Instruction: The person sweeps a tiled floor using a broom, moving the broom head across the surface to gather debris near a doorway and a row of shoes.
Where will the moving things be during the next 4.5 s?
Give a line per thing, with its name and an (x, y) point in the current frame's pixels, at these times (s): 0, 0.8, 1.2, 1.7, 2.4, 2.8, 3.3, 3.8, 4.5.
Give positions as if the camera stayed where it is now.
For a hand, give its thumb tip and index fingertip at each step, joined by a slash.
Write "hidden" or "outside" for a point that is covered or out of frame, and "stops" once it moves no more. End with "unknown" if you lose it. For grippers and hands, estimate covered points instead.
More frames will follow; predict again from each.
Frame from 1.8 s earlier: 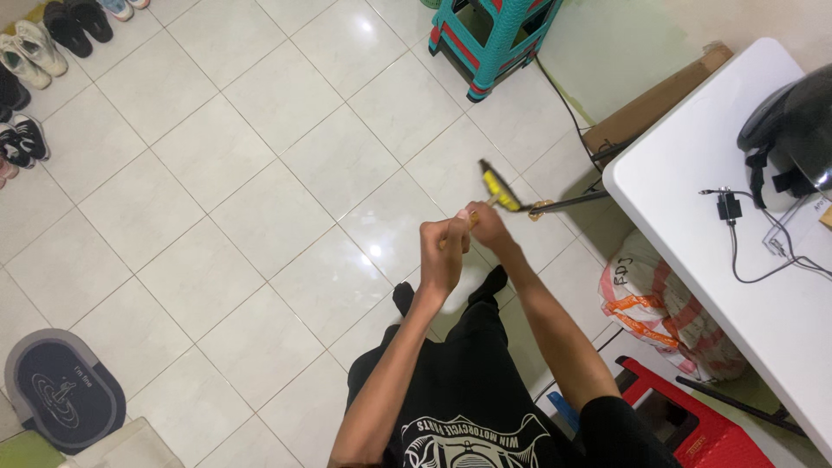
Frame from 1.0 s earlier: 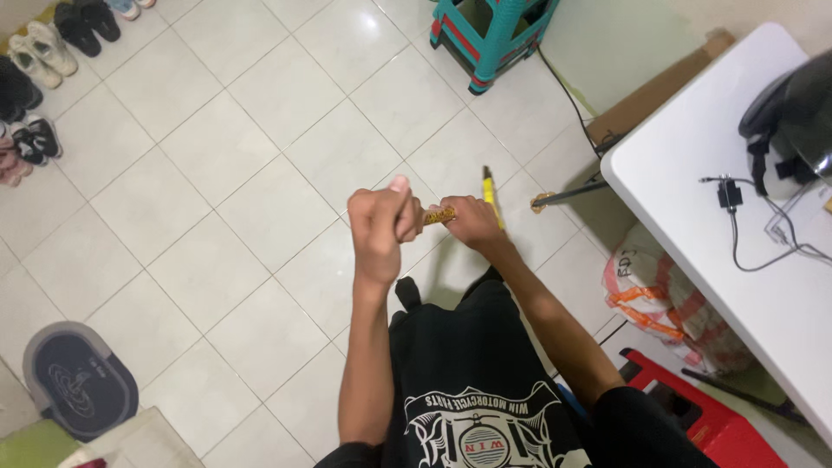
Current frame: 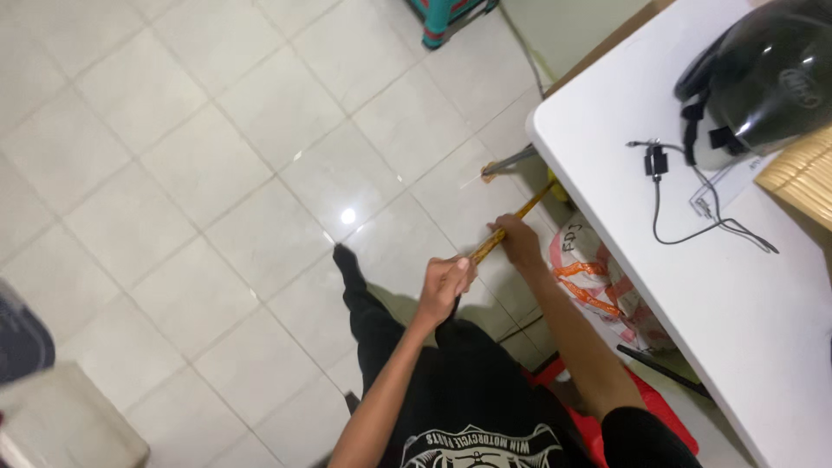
broom with yellow head and patterned handle: (511, 222) (557, 257) (539, 273) (457, 292) (402, 199) (442, 169) (487, 142) (483, 148) (441, 156)
left hand: (462, 259)/(452, 290) (580, 286)/(571, 321) (559, 298)/(550, 335) (519, 322)/(503, 353) (318, 266)/(334, 301) (380, 187)/(387, 222) (428, 155)/(435, 186) (435, 147)/(441, 183) (435, 132)/(440, 180)
right hand: (489, 228)/(498, 232) (529, 256)/(536, 257) (500, 272)/(504, 272) (441, 287)/(439, 286) (392, 199)/(403, 202) (432, 176)/(441, 178) (469, 155)/(476, 159) (463, 162)/(470, 166) (413, 179)/(423, 185)

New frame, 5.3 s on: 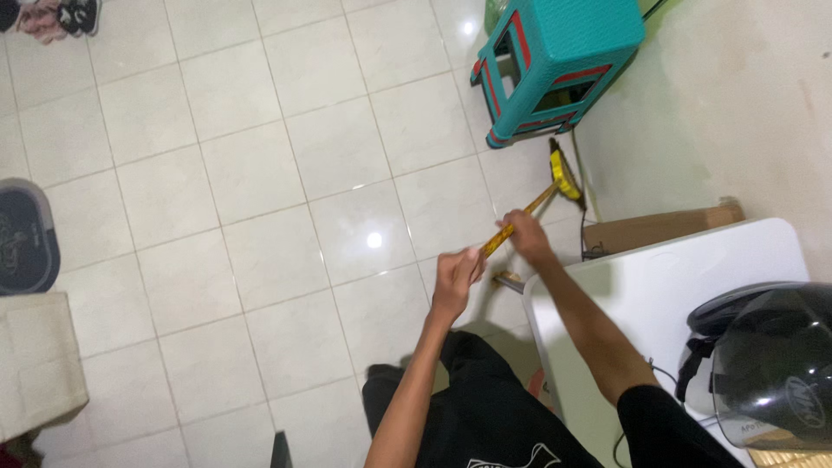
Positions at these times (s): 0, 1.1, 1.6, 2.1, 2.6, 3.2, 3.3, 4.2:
broom with yellow head and patterned handle: (517, 220) (463, 228) (509, 201) (461, 213) (431, 234) (499, 221) (494, 218) (403, 245)
left hand: (470, 247)/(471, 279) (417, 236)/(419, 281) (468, 218)/(461, 252) (430, 219)/(428, 262) (399, 256)/(397, 291) (451, 251)/(445, 281) (455, 249)/(448, 278) (341, 253)/(344, 296)
right hand: (499, 218)/(506, 221) (441, 234)/(451, 238) (493, 206)/(492, 204) (449, 217)/(441, 213) (421, 229)/(421, 239) (488, 219)/(491, 219) (486, 217)/(487, 218) (402, 243)/(402, 241)

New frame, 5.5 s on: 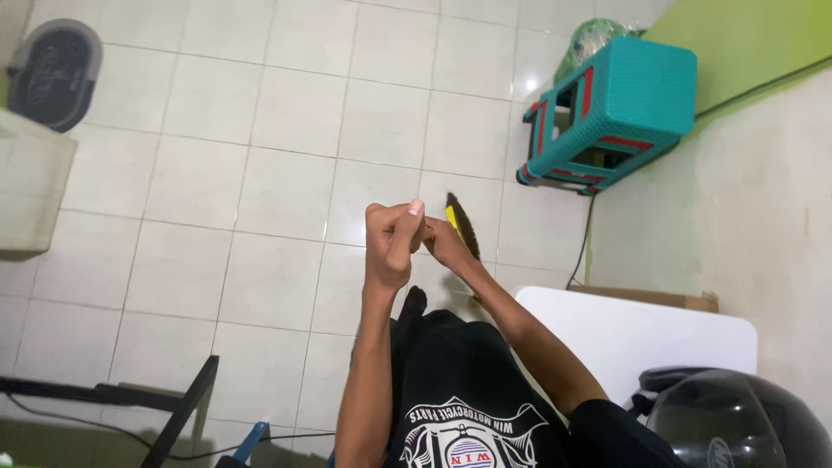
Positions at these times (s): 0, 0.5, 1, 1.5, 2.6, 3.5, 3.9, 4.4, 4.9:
broom with yellow head and patterned handle: (442, 231) (471, 265) (457, 310) (472, 316) (412, 277) (390, 349) (385, 317) (318, 236) (261, 173)
left hand: (416, 204)/(409, 244) (406, 291)/(414, 329) (430, 349)/(431, 383) (415, 384)/(429, 412) (330, 461)/(296, 388) (409, 325)/(400, 325) (409, 298)/(402, 304) (351, 221)/(342, 209) (297, 184)/(291, 172)
right hand: (424, 234)/(422, 231) (454, 245)/(463, 251) (445, 296)/(439, 296) (453, 284)/(470, 288) (391, 286)/(420, 292) (335, 363)/(372, 365) (331, 337)/(369, 336) (277, 296)/(307, 287) (193, 135)/(229, 152)

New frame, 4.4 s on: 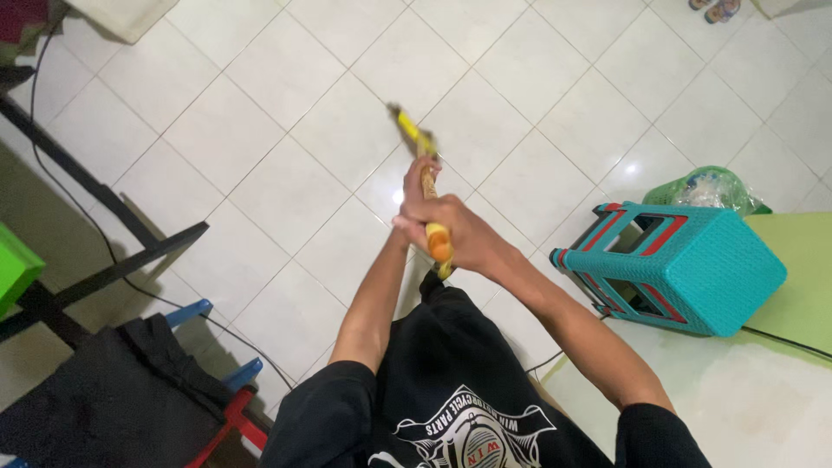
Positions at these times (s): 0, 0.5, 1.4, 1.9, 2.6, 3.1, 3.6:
broom with yellow head and patterned handle: (429, 185) (420, 92) (513, 127) (519, 171) (551, 233) (552, 226) (507, 177)
left hand: (439, 187)/(441, 172) (416, 120)/(420, 106) (579, 82)/(601, 51) (569, 112)/(523, 129) (560, 192)/(521, 202) (570, 188)/(525, 195) (577, 132)/(523, 141)
right hand: (402, 220)/(431, 232) (440, 20)/(456, 61) (510, 97)/(511, 96) (491, 173)/(494, 174) (540, 212)/(535, 228) (527, 209)/(531, 213) (477, 179)/(476, 184)

